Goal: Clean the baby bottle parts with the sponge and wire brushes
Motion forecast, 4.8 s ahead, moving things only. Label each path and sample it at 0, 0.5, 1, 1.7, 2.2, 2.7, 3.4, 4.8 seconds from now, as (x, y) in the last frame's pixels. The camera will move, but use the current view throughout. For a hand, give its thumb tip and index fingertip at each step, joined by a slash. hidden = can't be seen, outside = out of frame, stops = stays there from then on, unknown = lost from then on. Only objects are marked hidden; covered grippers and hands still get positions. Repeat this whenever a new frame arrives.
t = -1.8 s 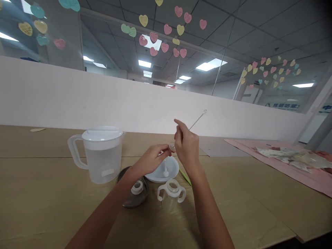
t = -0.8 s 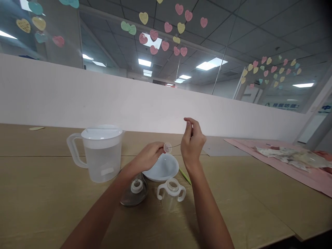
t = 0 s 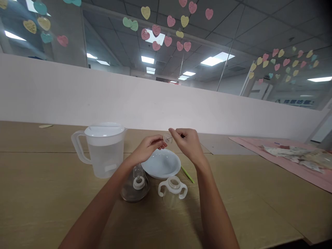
thin wire brush: (172, 138) (204, 134) (182, 148) (161, 163) stops
clear weighted straw with round disc: (167, 139) (182, 142) (167, 138) (165, 144) (168, 152) (165, 159) (173, 149) (167, 179)
clear baby bottle with white handles: (172, 192) (172, 192) (172, 192) (172, 192) (172, 192) (172, 192) (168, 189) (165, 189)
left hand: (165, 141)/(167, 145) (173, 145)/(178, 149) (163, 141)/(166, 145) (164, 148)/(163, 148) (152, 161)/(154, 159) (142, 171)/(143, 170) (171, 190)/(170, 181) unknown
right hand: (172, 130)/(183, 143) (221, 117)/(230, 139) unknown

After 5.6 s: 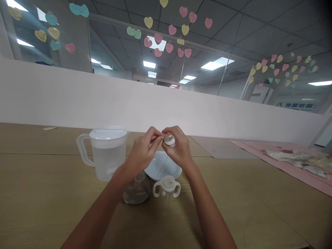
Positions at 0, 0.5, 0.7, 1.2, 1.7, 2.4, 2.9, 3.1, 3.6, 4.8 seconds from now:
bottle nipple with white collar: (169, 139) (170, 141) (171, 148) (171, 185) (169, 179) stops
left hand: (163, 138)/(162, 140) (167, 139)/(166, 137) (162, 150)/(160, 139) (167, 195)/(167, 178) (164, 195)/(163, 177) (163, 195)/(162, 175) (165, 196)/(163, 176) (164, 195)/(163, 178) (164, 196)/(164, 180) (161, 195)/(158, 174)
right hand: (165, 140)/(162, 135) (162, 141)/(164, 138) (165, 149)/(165, 145) (167, 191)/(169, 180) (168, 181)/(168, 173) (176, 184)/(173, 179) (177, 182)/(175, 173) (177, 187)/(174, 182) (175, 180)/(176, 165) (167, 184)/(169, 176)

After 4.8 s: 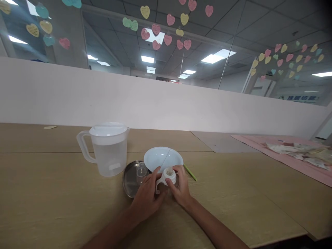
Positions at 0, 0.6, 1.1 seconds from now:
clear bottle cap: (141, 170) (140, 171) (168, 170)
left hand: (163, 190)/(160, 169) (142, 170)/(139, 160) (168, 179)/(170, 172)
right hand: (168, 179)/(170, 171) (166, 180)/(171, 170) (165, 182)/(173, 163)

